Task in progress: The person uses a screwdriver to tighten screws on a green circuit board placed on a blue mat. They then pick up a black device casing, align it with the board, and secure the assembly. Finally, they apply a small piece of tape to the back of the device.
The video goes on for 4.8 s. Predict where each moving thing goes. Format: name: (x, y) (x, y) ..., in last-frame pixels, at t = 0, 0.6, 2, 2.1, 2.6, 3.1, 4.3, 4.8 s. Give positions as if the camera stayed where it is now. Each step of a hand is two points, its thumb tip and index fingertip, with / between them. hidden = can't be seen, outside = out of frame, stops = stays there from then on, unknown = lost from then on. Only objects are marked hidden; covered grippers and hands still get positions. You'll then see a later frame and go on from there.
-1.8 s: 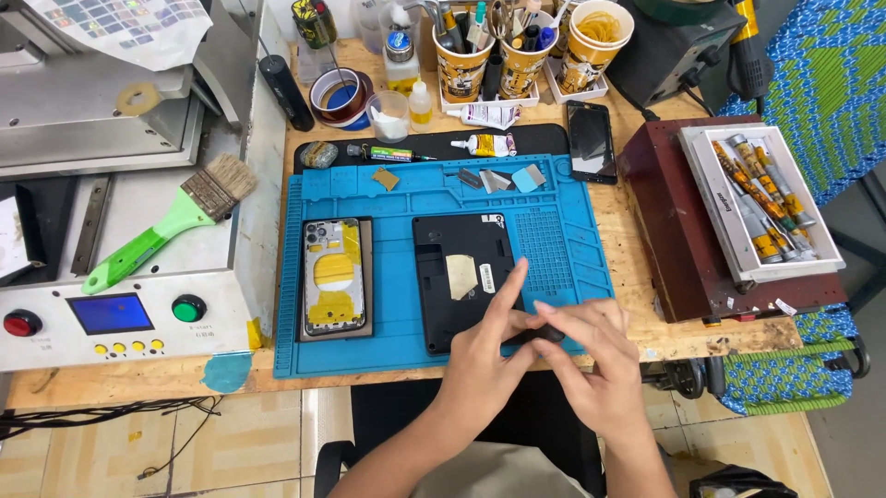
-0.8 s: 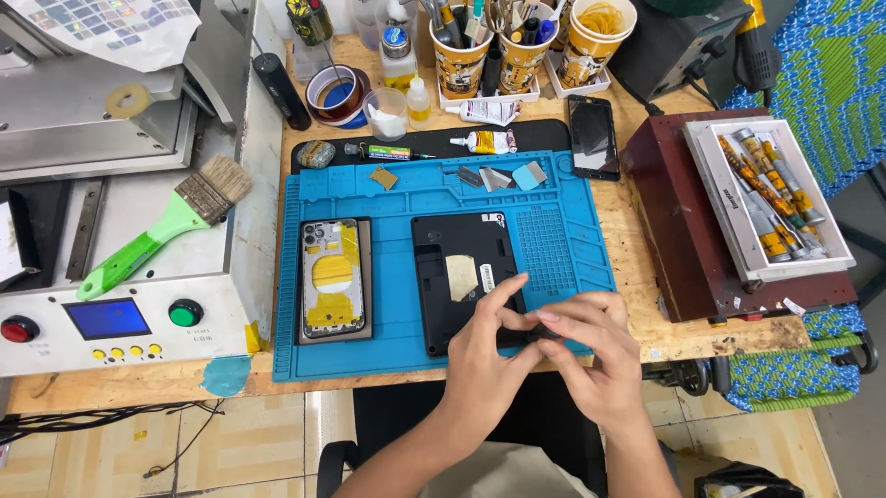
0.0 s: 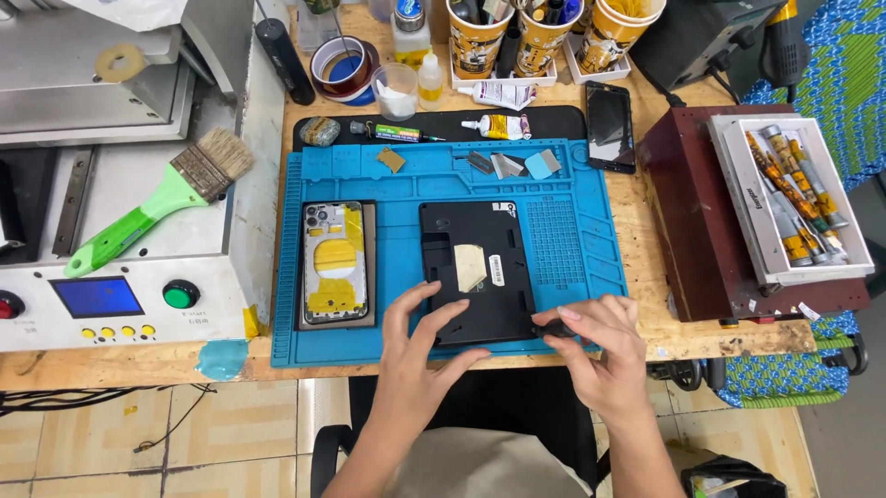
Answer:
black-handled screwdriver: (552, 326) (512, 327) (440, 335) (441, 336) (439, 343) (428, 348) (445, 334) (438, 337)
left hand: (483, 352)/(466, 303) (466, 348)/(420, 287) (458, 347)/(417, 283) (460, 349)/(418, 284) (443, 352)/(435, 327) (440, 352)/(434, 339) (442, 356)/(407, 302) (449, 358)/(444, 320)
right hand: (550, 334)/(562, 316) (510, 334)/(543, 301) (428, 355)/(418, 341) (422, 359)/(420, 341) (421, 368)/(422, 348) (425, 359)/(423, 354) (421, 375)/(416, 340) (426, 362)/(423, 354)

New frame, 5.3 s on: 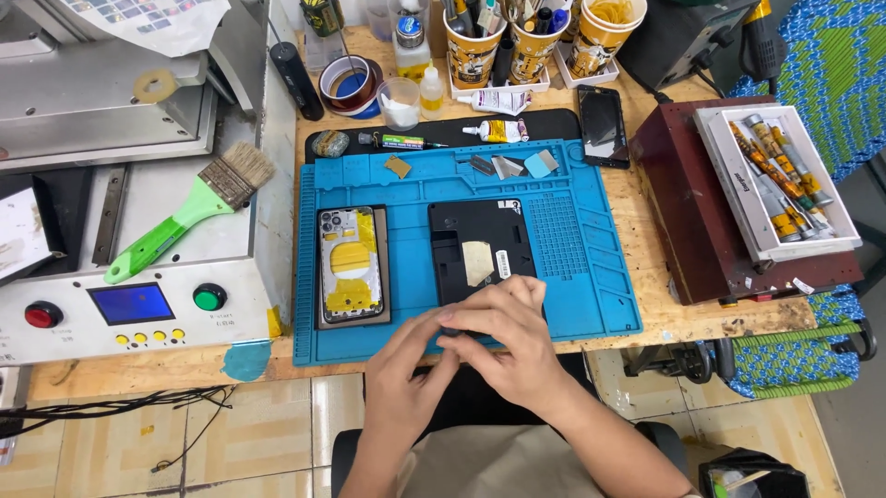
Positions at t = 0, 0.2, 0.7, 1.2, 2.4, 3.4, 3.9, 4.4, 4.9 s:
black device casing: (483, 267) (483, 267) (483, 267) (483, 267) (483, 267) (483, 267) (503, 280) (514, 271) (517, 272)
black-handled screwdriver: (450, 329) (451, 326) (452, 330) (451, 329) (447, 334) (677, 339) (599, 309) (575, 298) (471, 295)
left hand: (456, 343)/(452, 315) (456, 332)/(441, 306) (450, 335)/(426, 294) (448, 338)/(426, 299) (448, 341)/(413, 312) (497, 320)/(447, 242) (490, 327)/(440, 236) (486, 335)/(445, 280) (480, 330)/(447, 275)
right hand: (442, 339)/(439, 326) (439, 344)/(442, 325) (439, 344)/(438, 326) (438, 340)/(444, 324) (440, 343)/(424, 320) (683, 335)/(648, 331) (600, 315)/(580, 325) (586, 288)/(603, 261) (454, 301)/(464, 275)

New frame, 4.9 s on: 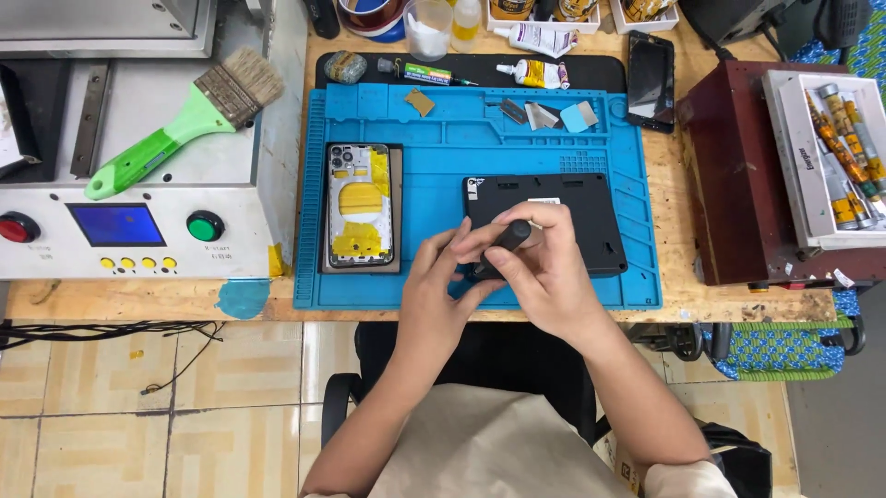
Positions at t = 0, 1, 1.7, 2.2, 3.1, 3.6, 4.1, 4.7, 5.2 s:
black-handled screwdriver: (503, 245) (507, 268) (497, 266) (480, 266) (482, 270) (494, 266) (493, 270) (502, 145) (482, 154)
left hand: (498, 284)/(470, 221) (509, 285)/(486, 224) (494, 282)/(492, 250) (491, 274)/(470, 235) (483, 273)/(478, 241) (503, 288)/(473, 217) (501, 282)/(457, 211) (503, 288)/(448, 210) (518, 297)/(462, 198)
right hand: (483, 249)/(497, 221) (481, 273)/(482, 256) (482, 271)/(482, 261) (476, 275)/(469, 259) (485, 280)/(472, 261) (482, 276)/(474, 261) (475, 269)/(473, 250) (490, 150)/(502, 120) (483, 151)/(472, 119)

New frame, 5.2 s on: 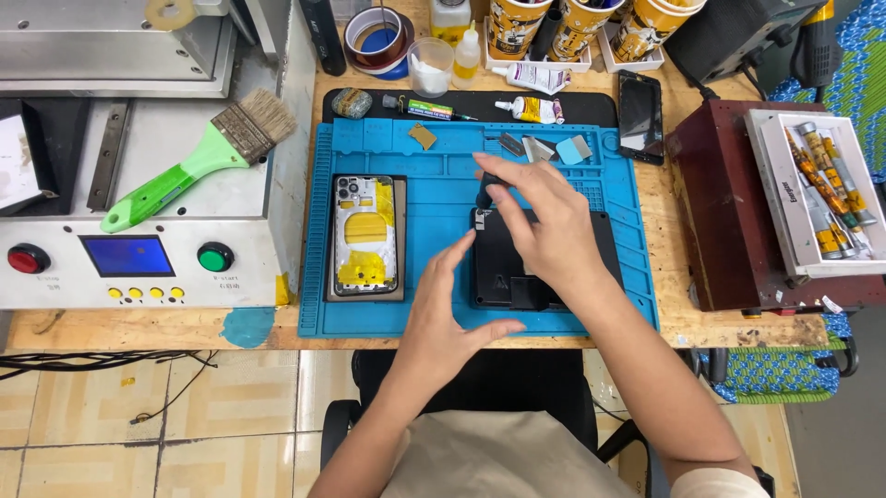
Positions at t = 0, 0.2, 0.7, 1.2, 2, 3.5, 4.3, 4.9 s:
black-handled screwdriver: (487, 190) (499, 192) (499, 193) (505, 198) (507, 192) (493, 177) stops
left hand: (522, 325)/(467, 229) (516, 241)/(477, 163) (507, 204)/(484, 118) (517, 200)/(497, 131) (509, 206)/(479, 124) (495, 239)/(463, 197) (510, 202)/(475, 150) (507, 191)/(494, 122)
right hand: (488, 186)/(477, 157) (486, 190)/(487, 159) (499, 186)/(484, 160) (505, 184)/(498, 160) (508, 186)/(498, 164) (477, 185)/(478, 152) (480, 178)/(482, 160) (487, 176)/(493, 168)

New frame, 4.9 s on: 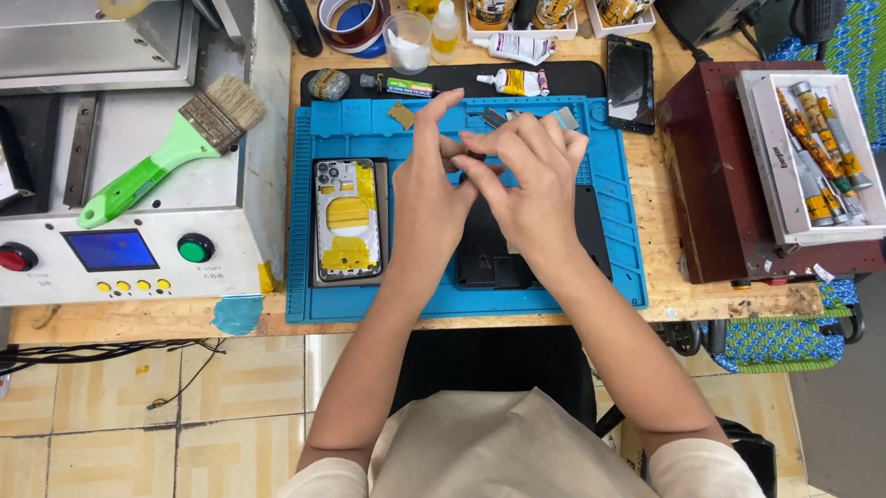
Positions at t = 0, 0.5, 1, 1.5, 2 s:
black-handled screwdriver: (465, 159) (466, 157) (471, 156) (466, 154) (561, 138)
left hand: (483, 168)/(463, 96) (479, 164)/(442, 102) (479, 171)/(446, 111) (467, 176)/(432, 103) (474, 222)/(434, 182)
right hand: (459, 153)/(464, 145) (459, 162)/(459, 136) (457, 153)/(458, 141) (462, 151)/(455, 135) (556, 148)/(561, 118)

